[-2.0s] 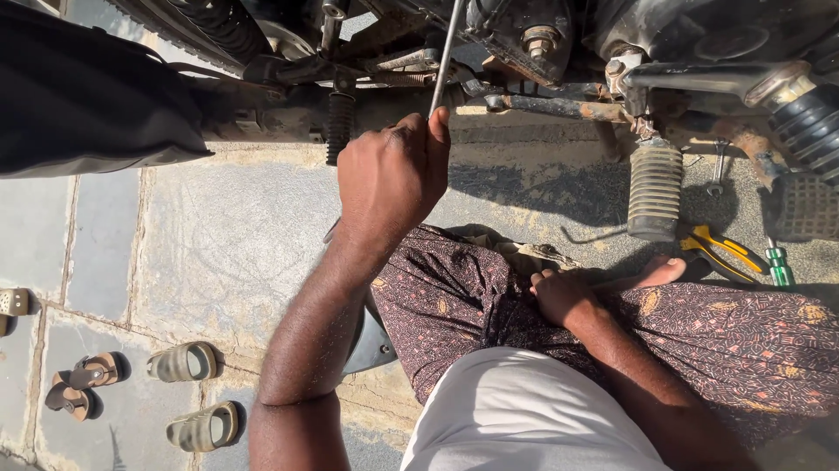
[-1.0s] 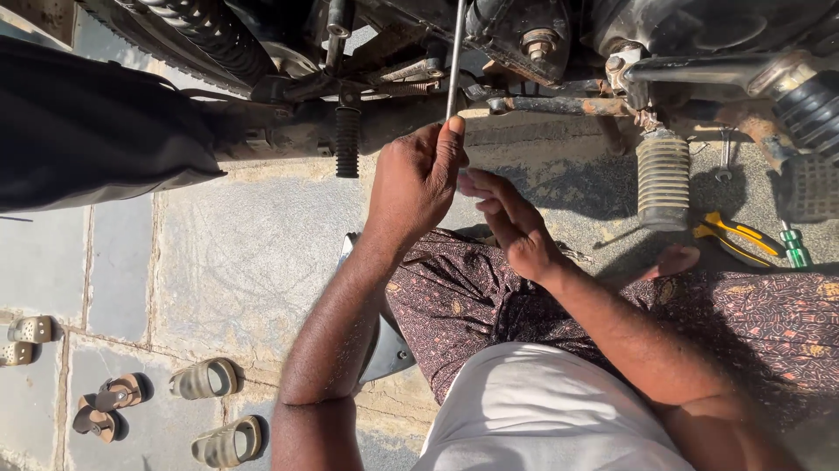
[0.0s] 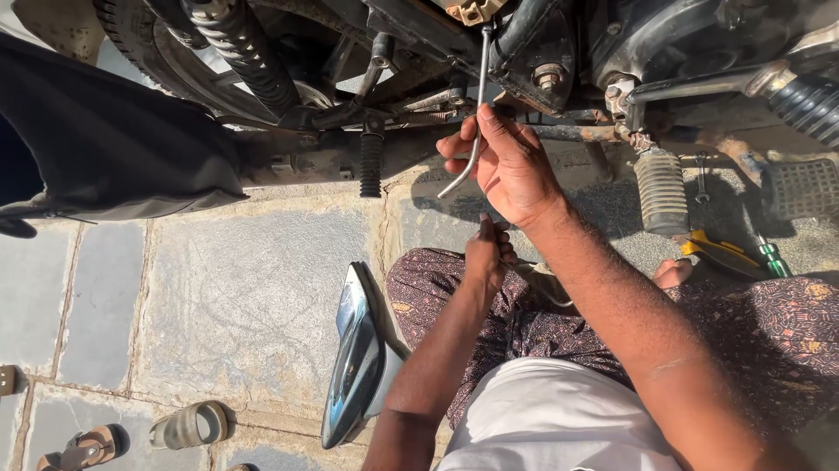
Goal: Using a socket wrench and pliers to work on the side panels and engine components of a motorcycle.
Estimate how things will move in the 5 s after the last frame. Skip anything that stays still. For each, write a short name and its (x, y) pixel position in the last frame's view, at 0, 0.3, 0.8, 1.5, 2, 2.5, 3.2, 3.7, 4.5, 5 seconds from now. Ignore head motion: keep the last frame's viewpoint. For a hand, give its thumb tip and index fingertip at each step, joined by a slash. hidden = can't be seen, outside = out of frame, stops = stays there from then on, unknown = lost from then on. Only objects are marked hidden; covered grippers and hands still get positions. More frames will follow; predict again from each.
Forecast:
L-shaped steel socket wrench: (480, 115) (486, 111) (488, 104) (495, 89) (481, 95) (490, 86) (492, 130) (499, 124) (480, 141) (477, 139)
left hand: (480, 213)/(505, 227) (479, 214)/(480, 209) (509, 126)/(497, 111) (500, 138)/(494, 102) (485, 169)/(473, 177) (489, 151)/(511, 147) (486, 94)/(504, 119) (501, 98)/(512, 125) (480, 93)/(500, 96) (481, 92)/(498, 100)
right hand: (490, 110)/(469, 134) (498, 113)/(475, 140) (489, 128)/(465, 149) (576, 176)/(505, 141) (523, 162)/(469, 176) (450, 188)/(460, 185) (520, 175)/(505, 198) (487, 193)/(494, 212) (538, 203)/(471, 179) (480, 196)/(463, 184)

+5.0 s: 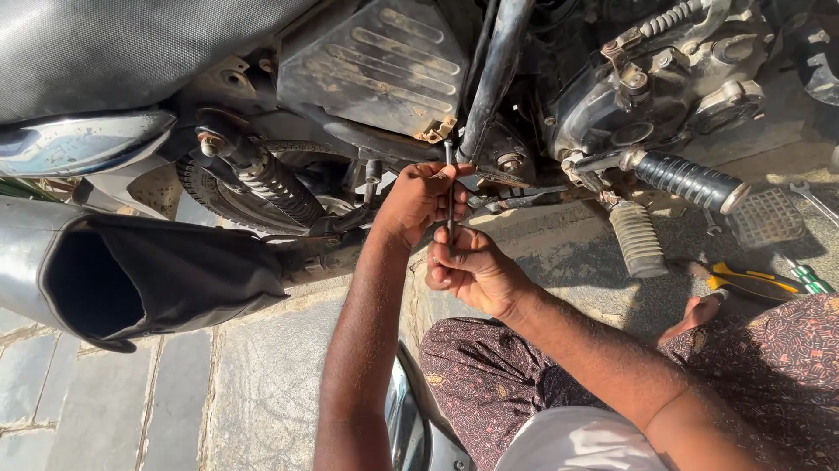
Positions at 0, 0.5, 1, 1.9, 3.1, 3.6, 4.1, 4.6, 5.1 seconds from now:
L-shaped steel socket wrench: (451, 203) (445, 201) (444, 199) (449, 193) (444, 207) (442, 216) (445, 219) (451, 210) (452, 212)
left hand: (451, 167)/(469, 170) (454, 168)/(465, 177) (451, 153)/(466, 162) (450, 141)/(465, 154) (446, 270)/(434, 253) (448, 269)/(443, 292) (460, 264)/(481, 279) (427, 263)/(453, 278) (461, 275)/(458, 286)
right hand: (452, 248)/(443, 240) (401, 260)/(414, 245) (442, 244)/(424, 258) (494, 238)/(447, 232) (449, 256)/(453, 241) (437, 222)/(438, 238) (451, 206)/(436, 218) (454, 204)/(447, 216) (446, 221)/(441, 222)

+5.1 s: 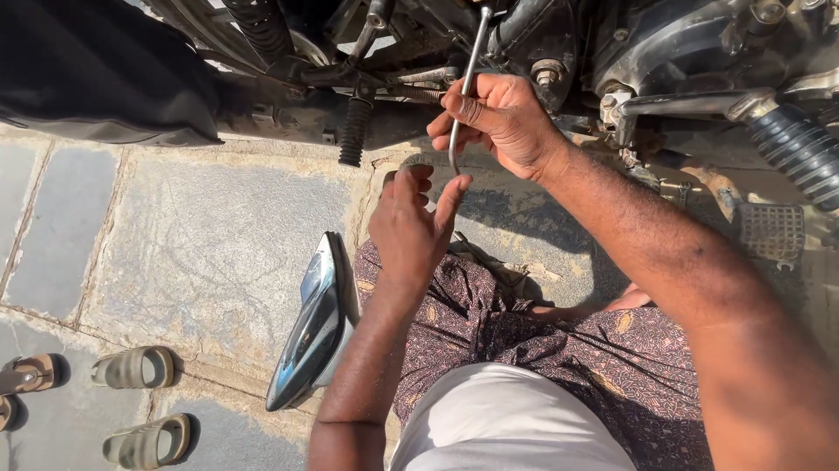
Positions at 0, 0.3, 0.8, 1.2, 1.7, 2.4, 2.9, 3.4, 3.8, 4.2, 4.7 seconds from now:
L-shaped steel socket wrench: (464, 94) (462, 90) (468, 100) (468, 101) (471, 109) (464, 91) (478, 101) (458, 107) (480, 97) (474, 101) (486, 112)
left hand: (449, 173)/(437, 187) (463, 161)/(468, 192) (465, 159)/(456, 147) (422, 141)/(455, 145) (470, 147)/(496, 168) (417, 140)/(462, 154) (490, 163)/(505, 188) (430, 191)/(416, 162) (454, 167)/(461, 156) (485, 174)/(479, 194) (458, 144)/(482, 183)
right hand: (455, 100)/(445, 105) (455, 105)/(449, 110) (482, 77)/(468, 81) (475, 82)/(451, 71) (480, 78)/(458, 78) (482, 78)/(459, 74) (481, 93)/(478, 91) (499, 94)/(489, 91) (491, 96)/(471, 84) (484, 98)/(479, 94) (498, 79)/(488, 91)

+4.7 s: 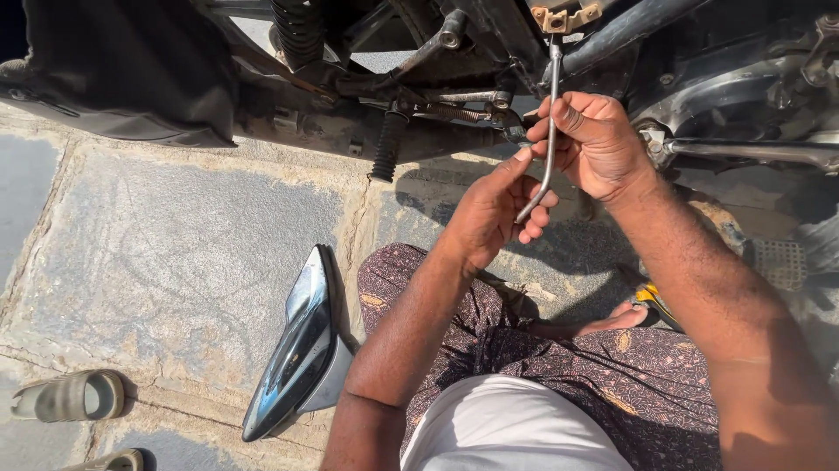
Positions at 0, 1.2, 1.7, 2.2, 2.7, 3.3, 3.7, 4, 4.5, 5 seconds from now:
L-shaped steel socket wrench: (552, 131) (617, 123) (641, 111) (615, 141) (609, 163) (600, 168) (582, 162) (661, 39) outside outside
left hand: (527, 159)/(546, 200) (581, 17)/(581, 33) (568, 28)/(566, 29) (524, 191)/(525, 175) (497, 236)/(491, 233) (490, 220)/(492, 212) (559, 248)/(534, 192) (606, 105)/(610, 64) outside outside
right hand: (564, 101)/(546, 111) (614, 146)/(622, 151) (627, 130)/(634, 141) (609, 156)/(618, 161) (599, 178)/(608, 179) (593, 180)/(598, 170) (565, 179)/(567, 169) (626, 122)/(634, 99) (585, 180)/(592, 172) (592, 177)/(595, 171)

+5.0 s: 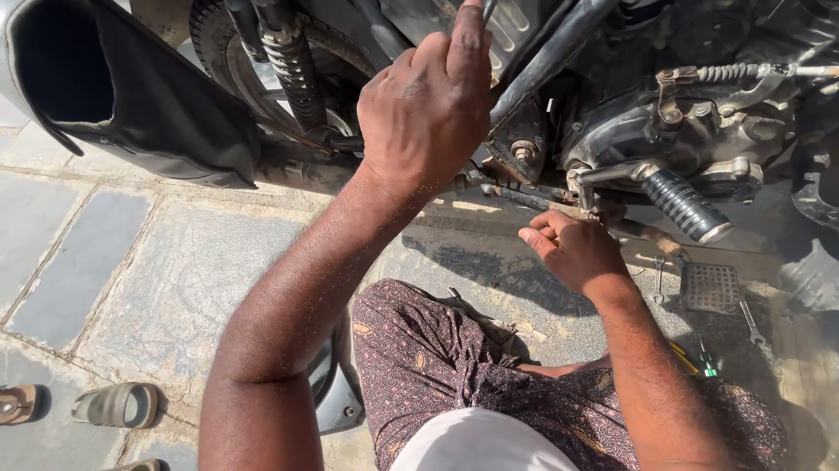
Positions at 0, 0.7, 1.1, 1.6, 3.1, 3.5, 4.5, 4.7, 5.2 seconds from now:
L-shaped steel socket wrench: (488, 10) outside outside outside outside outside outside outside outside
left hand: (487, 46)/outside (506, 16)/outside outside outside outside/(493, 25) (490, 81)/(498, 57) (480, 1)/(508, 21) outside/(541, 13) outside
right hand: (524, 235)/(536, 229) (528, 236)/(533, 235) (524, 243)/(529, 242) (535, 241)/(530, 242) (545, 162)/(537, 110) (526, 98)/(461, 15) (462, 123)/(537, 46) (483, 148)/(537, 103) (573, 87)/(568, 65)

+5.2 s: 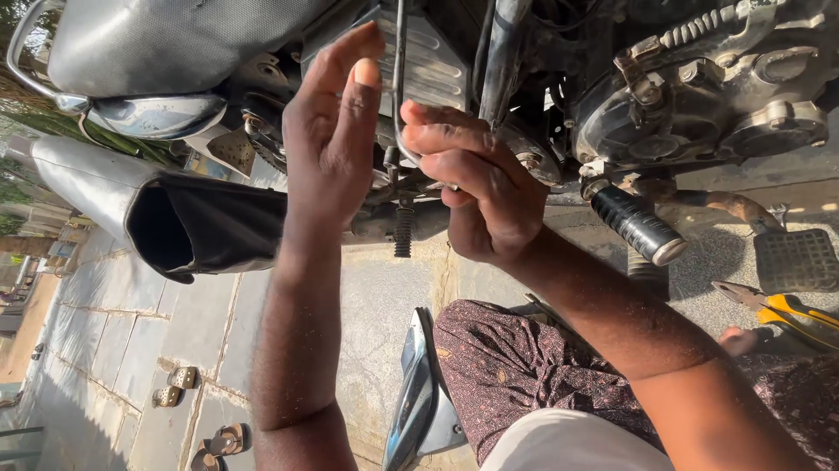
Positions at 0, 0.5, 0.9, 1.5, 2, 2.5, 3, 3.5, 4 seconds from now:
L-shaped steel socket wrench: (399, 76) (390, 78) (398, 65) (407, 41) (403, 58) (430, 110) (448, 267) (471, 315) (469, 333)
kick-start lever with ribbed black rubber grip: (637, 224) (637, 224) (637, 224) (734, 185) (767, 110) (699, 136) (671, 153) hidden hidden
left hand: (363, 69)/(365, 35) (396, 2)/(413, 40) outside/(418, 26) outside/(425, 10) outside/(420, 15) (417, 87)/(448, 104) (450, 278)/(450, 262) (469, 324)/(463, 307) (466, 350)/(461, 323)
right hand: (429, 174)/(413, 160) (423, 212)/(366, 190) (415, 227)/(377, 185) (304, 223)/(348, 176) (336, 233)/(377, 191) (398, 275)/(424, 240) (495, 340)/(493, 319) (541, 283)/(550, 278) (551, 270)/(572, 270)

